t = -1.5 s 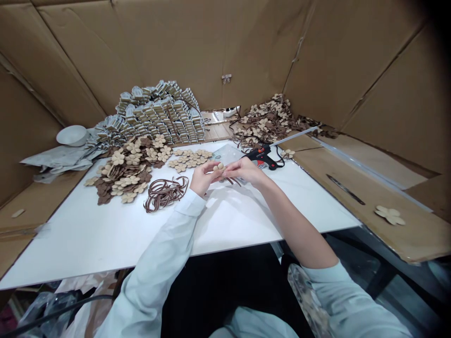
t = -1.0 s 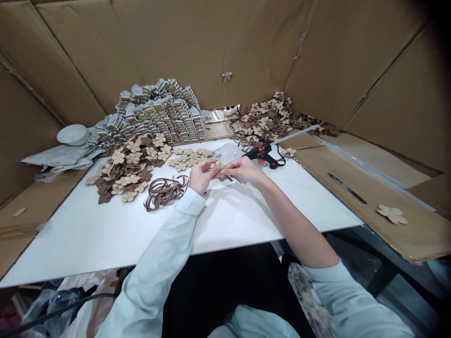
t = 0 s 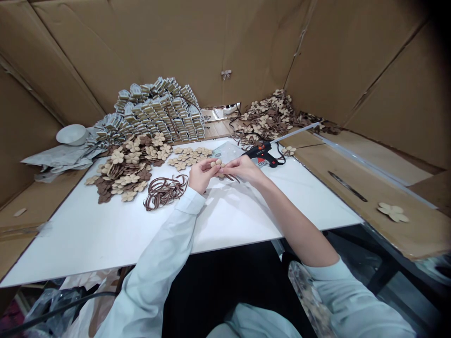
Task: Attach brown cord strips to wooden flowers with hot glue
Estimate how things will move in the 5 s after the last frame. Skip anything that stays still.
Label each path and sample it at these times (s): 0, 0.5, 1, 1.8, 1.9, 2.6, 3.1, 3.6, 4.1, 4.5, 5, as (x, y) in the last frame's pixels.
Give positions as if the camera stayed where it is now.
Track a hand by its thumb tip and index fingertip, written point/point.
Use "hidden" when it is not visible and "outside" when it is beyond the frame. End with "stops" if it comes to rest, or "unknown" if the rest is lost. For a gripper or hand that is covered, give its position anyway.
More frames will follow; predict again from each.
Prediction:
left hand: (224, 166)/(219, 160) (222, 165)/(217, 159) (220, 164)/(215, 159) (223, 167)/(219, 162) (224, 167)/(219, 162) (223, 167)/(211, 156) (223, 170)/(212, 155) (223, 165)/(218, 160) stops
right hand: (220, 171)/(224, 175) (225, 171)/(224, 172) (225, 167)/(224, 167) stops

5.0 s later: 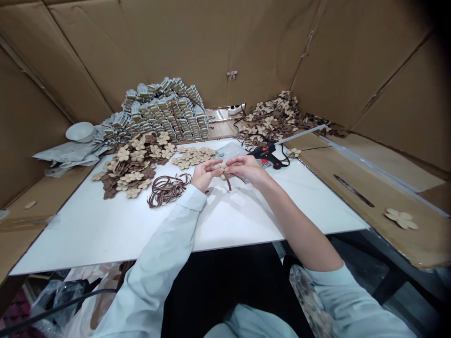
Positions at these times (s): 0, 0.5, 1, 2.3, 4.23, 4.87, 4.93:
left hand: (227, 170)/(224, 162) (226, 173)/(226, 165) (226, 176)/(228, 168) (225, 174)/(221, 159) (220, 166)/(213, 155) (212, 159)/(212, 162) (211, 158)/(211, 159)

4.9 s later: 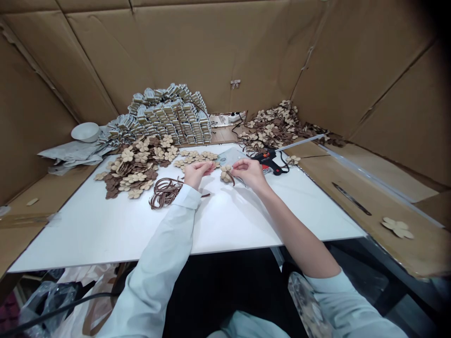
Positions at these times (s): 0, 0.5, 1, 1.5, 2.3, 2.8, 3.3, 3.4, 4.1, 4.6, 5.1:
wooden flower with brown cord: (226, 175) (227, 175) (225, 172) (232, 146) (234, 120) hidden hidden hidden hidden hidden hidden
left hand: (214, 162)/(213, 163) (150, 150)/(150, 149) (199, 162)/(203, 171) (205, 167)/(207, 172) (201, 169)/(202, 167) (208, 170)/(205, 168) (208, 169)/(208, 165) (208, 169)/(209, 166) (211, 175)/(210, 167) (208, 175)/(207, 165) (211, 173)/(208, 171)
right hand: (229, 172)/(233, 169) (230, 171)/(232, 169) (229, 168)/(231, 167) (233, 144)/(235, 139) (238, 112)/(243, 115) (224, 180)/(219, 175) (217, 167)/(214, 167) (219, 167)/(215, 167) (221, 171)/(215, 169) (218, 174)/(213, 173) (217, 176)/(212, 174)

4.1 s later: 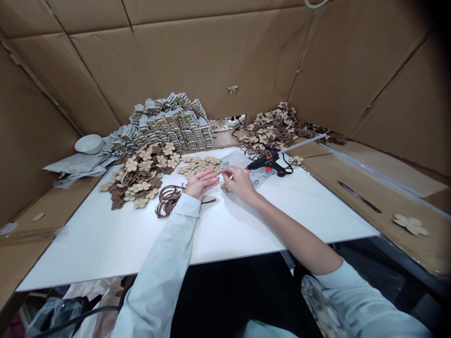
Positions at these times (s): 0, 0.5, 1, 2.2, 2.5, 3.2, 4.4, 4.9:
right hand: (225, 175)/(220, 174) (223, 179)/(218, 178) (222, 180)/(216, 179) (219, 183)/(213, 183) (219, 183)/(214, 183) (219, 184)/(213, 183) (219, 183)/(214, 182) (215, 182)/(215, 182)

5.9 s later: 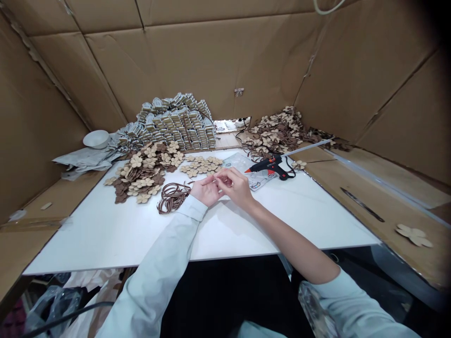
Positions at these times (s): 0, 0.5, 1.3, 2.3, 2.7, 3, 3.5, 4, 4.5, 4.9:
left hand: (214, 176)/(224, 171) (216, 178)/(222, 175) (218, 178)/(227, 171) (217, 179)/(227, 169) (217, 178)/(227, 168) (217, 178)/(227, 168) (217, 178)/(227, 168) (217, 177)/(227, 167) (201, 167)/(204, 159) (200, 173)/(201, 170)
right hand: (220, 180)/(216, 179) (219, 181)/(216, 181) (222, 183)/(218, 183) (222, 184)/(221, 184) (221, 183)/(220, 184) (222, 183)/(220, 184) (222, 184)/(220, 184) (224, 182)/(222, 182) (224, 181)/(222, 181) (216, 190)/(213, 191)

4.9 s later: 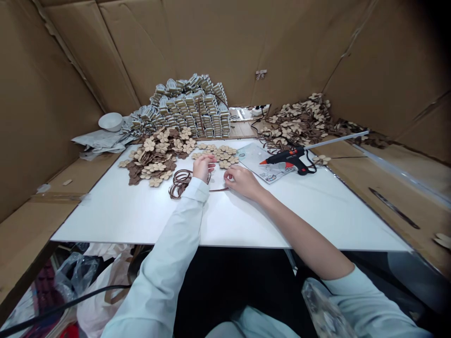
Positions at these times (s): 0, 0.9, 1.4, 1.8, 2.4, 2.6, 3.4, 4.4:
left hand: (212, 161)/(214, 157) (215, 161)/(218, 159) (214, 162)/(216, 158) (215, 162)/(217, 160) (212, 159)/(211, 157) (224, 170)/(226, 165) (233, 172)/(233, 175) (233, 168)/(234, 166)
right hand: (228, 179)/(225, 180) (227, 175)/(225, 176) (229, 180)/(221, 181) (229, 180)/(224, 180) (235, 168)/(232, 167) (256, 154)/(253, 158) (252, 159)/(239, 150) (275, 142)/(275, 142)

